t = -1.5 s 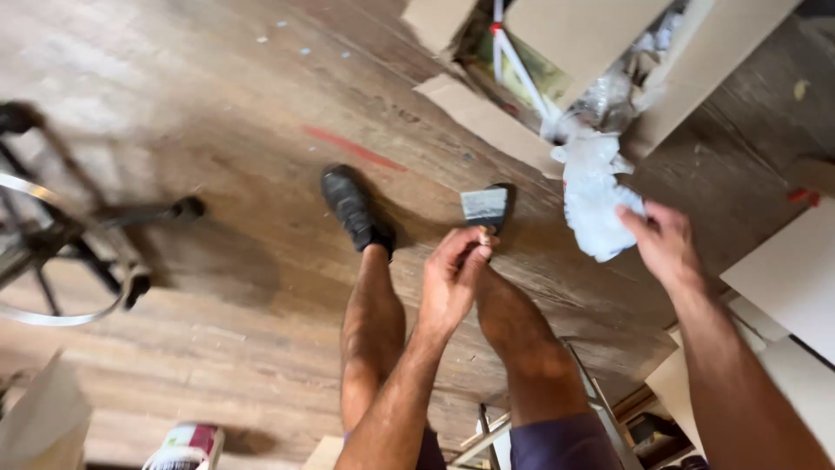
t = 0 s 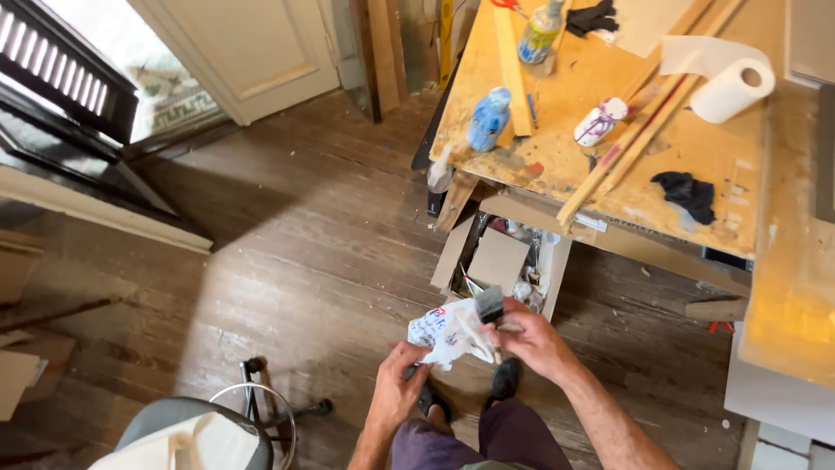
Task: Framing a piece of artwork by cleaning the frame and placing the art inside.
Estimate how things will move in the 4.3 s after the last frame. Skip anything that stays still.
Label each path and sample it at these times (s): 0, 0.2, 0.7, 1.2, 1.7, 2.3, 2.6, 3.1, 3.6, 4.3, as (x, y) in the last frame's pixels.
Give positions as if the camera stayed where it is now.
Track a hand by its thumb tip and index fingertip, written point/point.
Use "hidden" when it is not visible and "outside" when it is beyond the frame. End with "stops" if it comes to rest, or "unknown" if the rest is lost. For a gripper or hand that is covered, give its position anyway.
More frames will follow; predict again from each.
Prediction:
foam paint brush: (491, 311) (482, 338) (464, 337) (485, 298) (539, 240) (510, 279) (479, 305) hidden hidden hidden
white plastic bag: (447, 333) (448, 346) (424, 366) (463, 324) (496, 273) (489, 291) (454, 299) (427, 343) (425, 386) (434, 389)
left hand: (427, 363)/(432, 354) (426, 371)/(436, 367) (394, 347)/(410, 341) (461, 337)/(435, 306) (462, 295)/(464, 279) (470, 330)/(460, 273) (453, 344)/(463, 295) (417, 385)/(377, 364) (422, 407)/(373, 321) (434, 380)/(415, 359)
right hand: (491, 339)/(487, 337) (479, 367)/(474, 355) (454, 364)/(463, 367) (472, 323)/(480, 326) (541, 264)/(548, 257) (537, 289)/(532, 276) (506, 311)/(500, 280) (478, 323)/(463, 311) (436, 355)/(423, 346) (437, 356)/(429, 348)

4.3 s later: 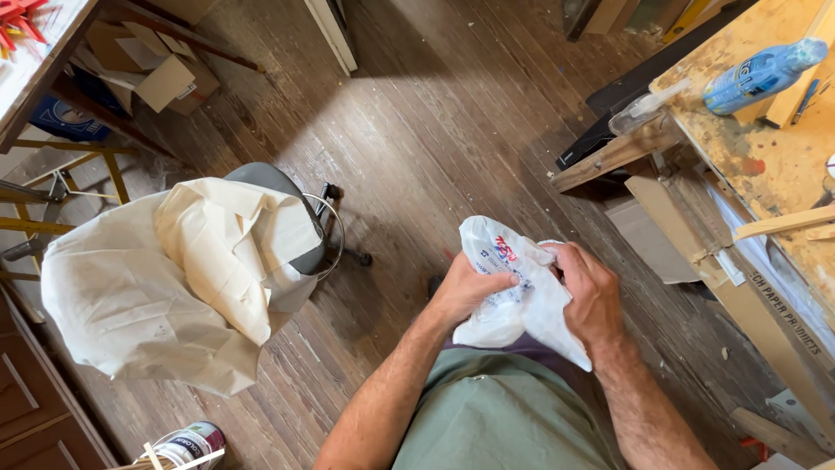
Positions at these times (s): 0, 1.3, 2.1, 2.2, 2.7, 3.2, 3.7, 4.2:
white plastic bag: (518, 287) (516, 270) (512, 256) (504, 251) (531, 235) (633, 214) (519, 137) (246, 47)
left hand: (520, 281)/(512, 255) (523, 281)/(513, 262) (522, 260)/(510, 252) (508, 252)/(493, 245) (533, 268)/(523, 264) (616, 241)/(595, 233) (548, 150)/(537, 131) (289, 62)/(287, 65)
right hand: (546, 260)/(542, 250) (564, 258)/(556, 249) (524, 266)/(525, 281) (532, 272)/(529, 273) (556, 262)/(560, 249) (631, 257)/(651, 234) (559, 147)/(548, 142) (306, 59)/(303, 63)

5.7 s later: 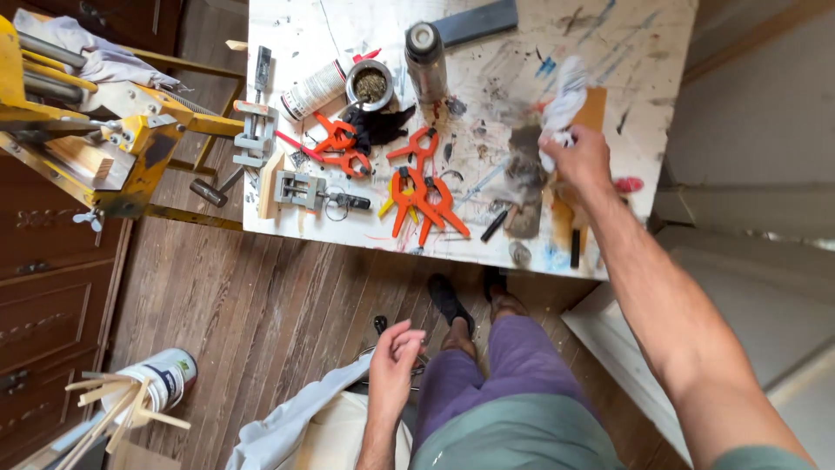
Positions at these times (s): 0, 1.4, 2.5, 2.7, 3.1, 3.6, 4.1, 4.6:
white plastic bag: (564, 104) (541, 88) hidden hidden hidden hidden hidden hidden
left hand: (415, 339)/(412, 325) (448, 296)/(466, 291) outside outside outside outside outside outside
right hand: (542, 144)/(551, 142) (582, 299)/(557, 293) outside outside outside outside outside outside

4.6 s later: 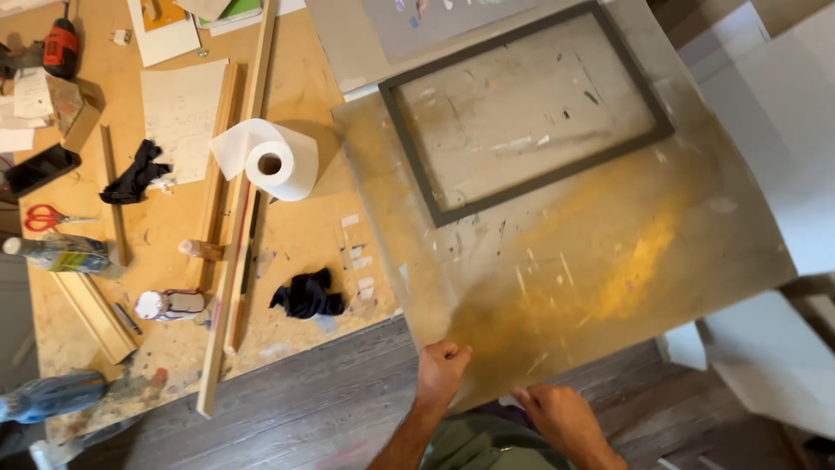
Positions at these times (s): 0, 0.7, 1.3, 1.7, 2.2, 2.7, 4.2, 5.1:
stack of art prints topped by a gray collage of a woman: (444, 16) (444, 16) (444, 16) (444, 16) (444, 16) outside outside outside
left hand: (469, 347)/(443, 363) (393, 239)/(386, 240) (379, 250)/(379, 257) (379, 247)/(380, 256) (383, 246)/(384, 252) (388, 238)/(388, 248) stops
right hand: (517, 392)/(538, 414) (603, 60)/(598, 71) outside outside outside (495, 11)/outside (504, 14)/(508, 8) outside

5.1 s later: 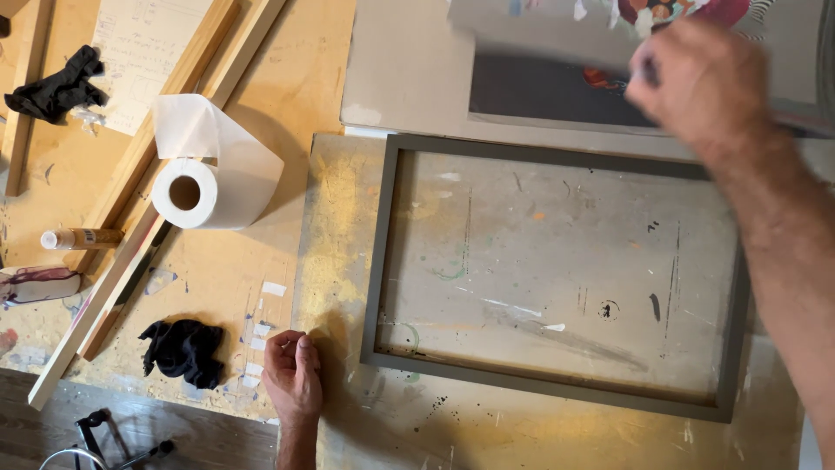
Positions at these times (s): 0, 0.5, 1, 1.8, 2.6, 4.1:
dark gray picture frame: (558, 274) (558, 274) (558, 274) (558, 274) (558, 274) outside
dark art print with red lips: (626, 78) (585, 255) (552, 335) (569, 321) outside outside
stack of art prints topped by a gray collage of a woman: (626, 20) (607, 129) (607, 129) (607, 129) hidden hidden
left hand: (304, 338)/(304, 338) (298, 334)/(304, 336) (365, 408)/(361, 390) (372, 401)/(372, 383) outside outside
right hand: (633, 72)/(650, 59) (533, 382)/(536, 385) (579, 436)/(588, 422) (724, 420)/(742, 401) outside outside

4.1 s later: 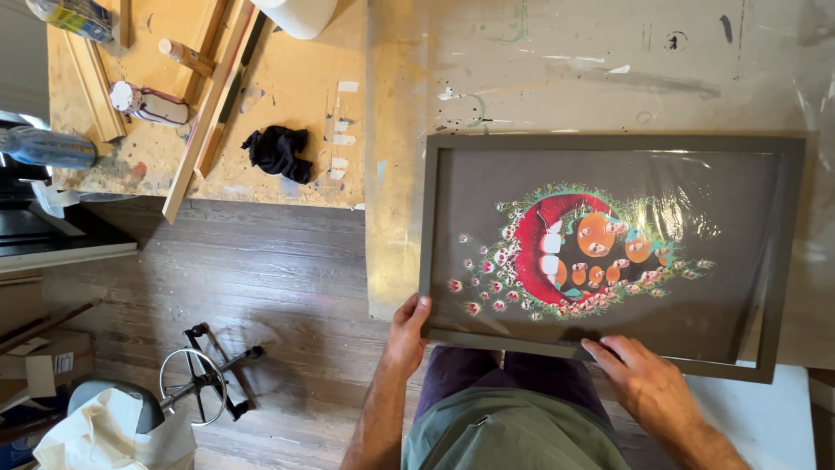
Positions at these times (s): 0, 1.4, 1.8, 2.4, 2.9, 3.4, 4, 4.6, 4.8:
dark gray picture frame: (607, 252) (594, 249) (596, 247) (593, 256) (614, 231) (626, 34) (611, 30) stops
dark art print with red lips: (590, 255) (573, 252) (575, 250) (586, 253) (587, 250) (578, 260) (588, 260) (584, 278) (601, 265)
left hand: (426, 298)/(437, 293) (420, 303)/(412, 290) (420, 303)/(412, 291) (438, 306)/(433, 290) (400, 296)/(436, 289) (445, 305)/(447, 287) (452, 321)/(452, 300) (434, 298)/(435, 286) (431, 283)/(432, 270)
right hand: (621, 373)/(588, 343) (682, 360)/(676, 372) (687, 362)/(682, 383) (661, 367)/(687, 341) (660, 350)/(643, 324) (653, 170)/(650, 148) (761, 320)/(771, 327) (715, 354)/(720, 350) (740, 349)/(750, 341)

